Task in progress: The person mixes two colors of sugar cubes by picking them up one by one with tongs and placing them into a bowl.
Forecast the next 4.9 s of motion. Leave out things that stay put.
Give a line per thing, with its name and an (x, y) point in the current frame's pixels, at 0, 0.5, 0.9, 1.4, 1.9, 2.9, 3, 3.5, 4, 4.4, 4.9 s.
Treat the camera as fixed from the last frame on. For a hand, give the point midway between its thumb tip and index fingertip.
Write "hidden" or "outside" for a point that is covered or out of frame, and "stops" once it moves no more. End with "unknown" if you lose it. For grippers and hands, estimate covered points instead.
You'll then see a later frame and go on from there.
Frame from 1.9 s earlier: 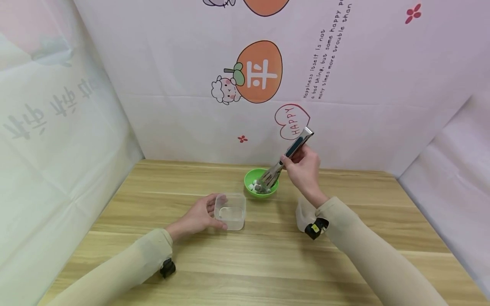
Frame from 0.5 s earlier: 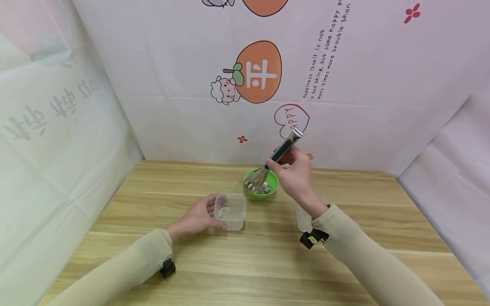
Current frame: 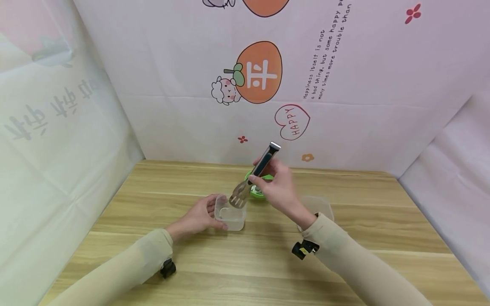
metal tongs with dark grips: (254, 175) (247, 184) (241, 189) (236, 190) (244, 187) (245, 185) (247, 183) (247, 183) (240, 189) (248, 182) (267, 161)
right hand: (256, 172) (248, 182) (242, 187) (236, 190) (246, 185) (247, 182) (248, 180) (250, 181) (242, 188) (250, 179) (269, 159)

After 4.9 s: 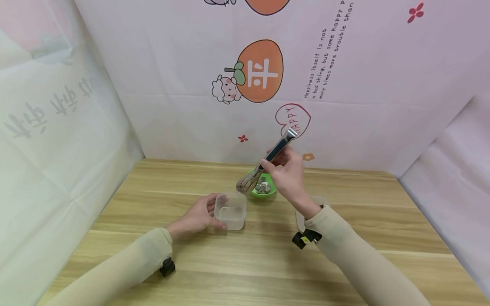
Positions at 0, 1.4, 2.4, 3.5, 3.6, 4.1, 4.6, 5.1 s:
metal tongs with dark grips: (267, 161) (273, 154) (279, 164) (287, 200) (287, 204) (288, 214) (291, 218) (296, 222)
left hand: (230, 211) (230, 211) (231, 211) (231, 211) (231, 211) (230, 210) (226, 203) (222, 183)
right hand: (269, 159) (275, 154) (280, 160) (290, 199) (289, 203) (295, 216) (293, 214) (297, 216)

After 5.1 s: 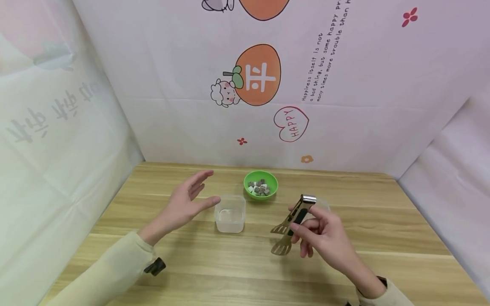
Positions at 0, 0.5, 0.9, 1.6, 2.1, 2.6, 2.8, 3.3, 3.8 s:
metal tongs with dark grips: (293, 224) (298, 221) (293, 223) (289, 221) (312, 217) (359, 212) (369, 218) (369, 226) hidden
left hand: (221, 185) (222, 190) (222, 192) (225, 195) (223, 199) stops
right hand: (295, 218) (307, 213) (299, 229) (307, 234) (331, 232) (373, 228) (382, 233) (383, 240) unknown

